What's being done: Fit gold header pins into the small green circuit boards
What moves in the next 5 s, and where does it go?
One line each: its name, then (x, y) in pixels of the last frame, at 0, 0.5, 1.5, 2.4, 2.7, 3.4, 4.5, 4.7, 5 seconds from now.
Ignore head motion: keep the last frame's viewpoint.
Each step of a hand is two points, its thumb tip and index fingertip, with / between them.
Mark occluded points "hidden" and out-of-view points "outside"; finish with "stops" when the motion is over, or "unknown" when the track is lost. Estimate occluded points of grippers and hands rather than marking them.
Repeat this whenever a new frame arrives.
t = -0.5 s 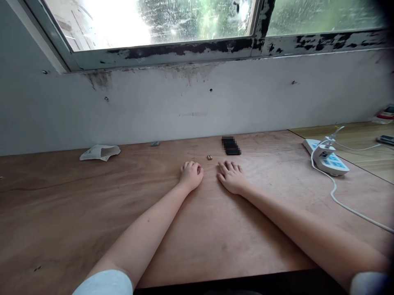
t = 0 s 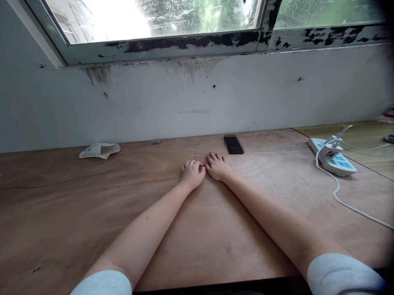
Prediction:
small green circuit board: hidden hidden hidden hidden hidden (81, 180) hidden hidden (188, 163)
left hand: (204, 168)/(203, 168) (204, 168)/(203, 168) (203, 168)/(202, 169) (204, 168)/(202, 169) (204, 169)/(203, 170) (201, 166)/(199, 166) (105, 176)/(88, 176) (134, 170)/(121, 168) (185, 167)/(182, 162)

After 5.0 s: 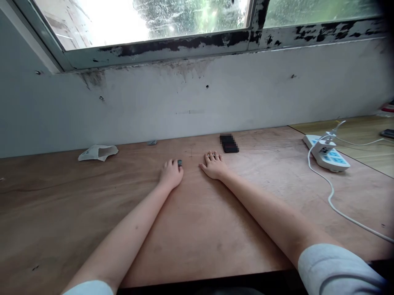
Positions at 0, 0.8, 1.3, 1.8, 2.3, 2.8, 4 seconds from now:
small green circuit board: (180, 163) (193, 166) (194, 168) (192, 168) (192, 168) (193, 169) (202, 177)
left hand: (180, 167)/(178, 162) (194, 170)/(195, 165) (198, 171)/(197, 167) (198, 171)/(197, 167) (198, 171)/(196, 166) (199, 172)/(198, 167) (198, 169)/(196, 170)
right hand: (200, 164)/(206, 154) (204, 158)/(201, 155) (201, 161)/(201, 160) (199, 165)/(198, 166) (198, 166)/(198, 168) (200, 167)/(198, 169) (209, 179)/(210, 179)

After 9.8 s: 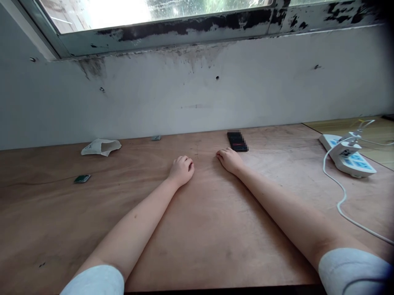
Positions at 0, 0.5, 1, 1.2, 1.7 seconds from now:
small green circuit board: (83, 179) (83, 179) (95, 171) (105, 170) (173, 160)
left hand: (191, 164)/(192, 166) (113, 170)/(104, 167) (98, 173)/(93, 174) (106, 169)/(102, 171) (175, 158)/(171, 156)

